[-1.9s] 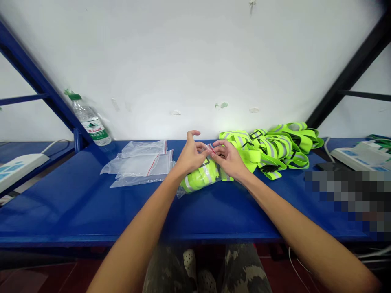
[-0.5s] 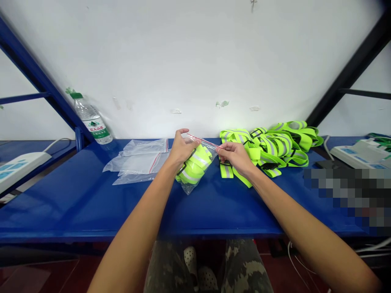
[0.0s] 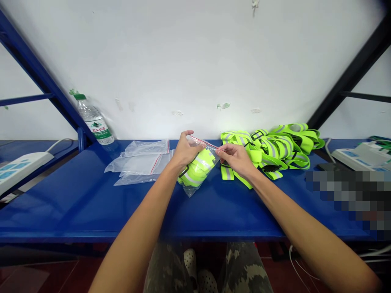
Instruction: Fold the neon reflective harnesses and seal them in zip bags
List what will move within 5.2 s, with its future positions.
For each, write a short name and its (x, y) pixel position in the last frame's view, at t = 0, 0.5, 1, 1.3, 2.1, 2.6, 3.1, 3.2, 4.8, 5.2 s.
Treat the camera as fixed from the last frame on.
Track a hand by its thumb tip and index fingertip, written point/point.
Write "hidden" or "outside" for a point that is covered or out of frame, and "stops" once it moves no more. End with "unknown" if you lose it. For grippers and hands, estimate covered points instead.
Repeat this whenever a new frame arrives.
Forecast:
zip bag with folded neon harness: (197, 168) (202, 172) (203, 172) (201, 170) (193, 143) (196, 142) (199, 140) stops
neon reflective harness with black buckle: (247, 155) (247, 155) (247, 155) (247, 155) (247, 155) (243, 158) (244, 156) (243, 156) (221, 159) (218, 161)
left hand: (206, 146)/(194, 133) (212, 150)/(202, 134) (210, 143)/(198, 133) (205, 138)/(192, 130) (203, 149)/(203, 139) (205, 146)/(203, 144) (219, 162)/(225, 141) (222, 160)/(228, 141) (195, 144)/(192, 133) unknown
right hand: (214, 151)/(216, 154) (212, 152)/(213, 155) (212, 150)/(220, 158) (214, 149)/(223, 158) (216, 149)/(219, 136) (235, 140)/(235, 135) (225, 154)/(221, 149) (224, 153)/(220, 147) (226, 148)/(224, 145) (225, 166)/(230, 165)

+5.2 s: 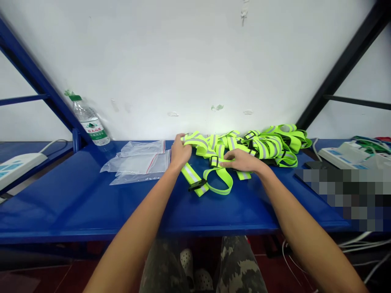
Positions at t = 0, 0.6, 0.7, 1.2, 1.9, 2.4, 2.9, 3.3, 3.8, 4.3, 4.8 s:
neon reflective harness with black buckle: (212, 160) (212, 165) (210, 167) (205, 137) (212, 152) (220, 154) (221, 155) (222, 162) (223, 162) (218, 162) (212, 161)
right hand: (218, 165)/(224, 164) (213, 156)/(209, 153) (213, 157)/(210, 156) (215, 166)/(215, 150) (240, 141)/(242, 146) (255, 134)/(254, 137) (240, 139)/(241, 137) (236, 136)/(233, 148) unknown

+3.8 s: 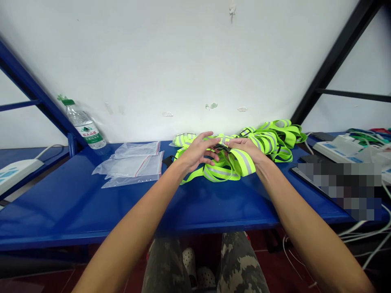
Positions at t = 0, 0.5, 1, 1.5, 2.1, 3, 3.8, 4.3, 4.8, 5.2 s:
neon reflective harness with black buckle: (218, 160) (214, 161) (207, 160) (207, 156) (206, 159) (205, 162) (221, 157) (216, 152) (214, 145) (214, 167)
left hand: (223, 142)/(217, 134) (209, 137)/(206, 139) (178, 166)/(179, 150) (182, 136)/(176, 123) (196, 141)/(197, 142) (199, 146)/(200, 147) (200, 156)/(207, 138) (187, 140)/(190, 125) (174, 125)/(160, 126) (185, 182)/(178, 168)

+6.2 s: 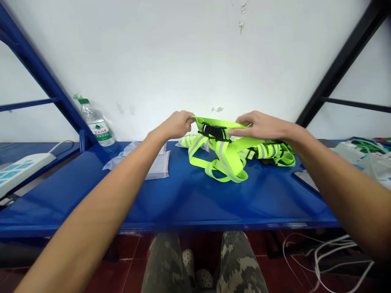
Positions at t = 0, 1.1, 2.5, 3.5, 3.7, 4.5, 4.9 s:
neon reflective harness with black buckle: (221, 149) (212, 160) (218, 120) (215, 155) (216, 155) (209, 157) (208, 159)
left hand: (194, 125)/(196, 129) (206, 117)/(198, 105) (183, 100)/(183, 93) (231, 164)/(230, 150) (230, 169)/(228, 156) (225, 166)/(226, 158) (226, 166)/(224, 158)
right hand: (232, 134)/(238, 135) (210, 147)/(206, 130) (261, 79)/(253, 73) (245, 159)/(245, 160) (239, 168)/(243, 165) (232, 158)/(230, 162) (229, 168)/(231, 166)

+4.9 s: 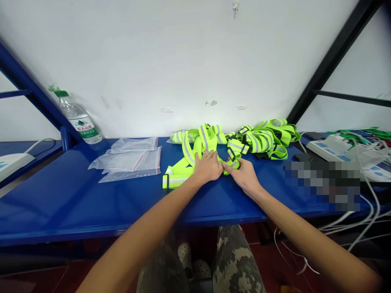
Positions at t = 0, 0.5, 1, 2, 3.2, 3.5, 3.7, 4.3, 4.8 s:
left hand: (220, 161)/(218, 154) (221, 156)/(221, 156) (220, 172)/(218, 161) (215, 163)/(216, 149) (212, 152)/(213, 147) (210, 158)/(209, 155) (205, 162)/(204, 159) (191, 169)/(186, 161) (180, 177)/(184, 158)
right hand: (223, 163)/(225, 161) (230, 164)/(225, 165) (232, 164)/(225, 154) (226, 165)/(222, 148) (220, 170)/(214, 154) (227, 171)/(211, 165) (221, 177)/(206, 160) (213, 176)/(203, 170) (211, 179)/(202, 169)

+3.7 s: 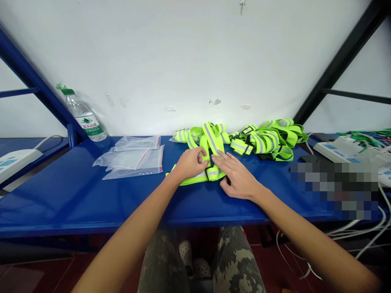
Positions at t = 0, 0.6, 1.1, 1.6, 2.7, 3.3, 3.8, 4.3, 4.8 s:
neon reflective harness with black buckle: (207, 155) (202, 156) (202, 155) (208, 148) stops
left hand: (208, 162)/(206, 159) (193, 169)/(188, 160) (181, 176)/(187, 157) (205, 148)/(194, 133) (213, 167)/(219, 152) (217, 171)/(212, 154) (216, 173)/(210, 155) (213, 168)/(210, 158) (211, 159)/(215, 161)
right hand: (223, 178)/(208, 160) (215, 176)/(205, 170) (213, 179)/(205, 169) (214, 172)/(209, 167) (218, 172)/(217, 161) (221, 167)/(217, 162) (221, 169)/(215, 166) (217, 176)/(210, 161) (216, 177)/(209, 157)

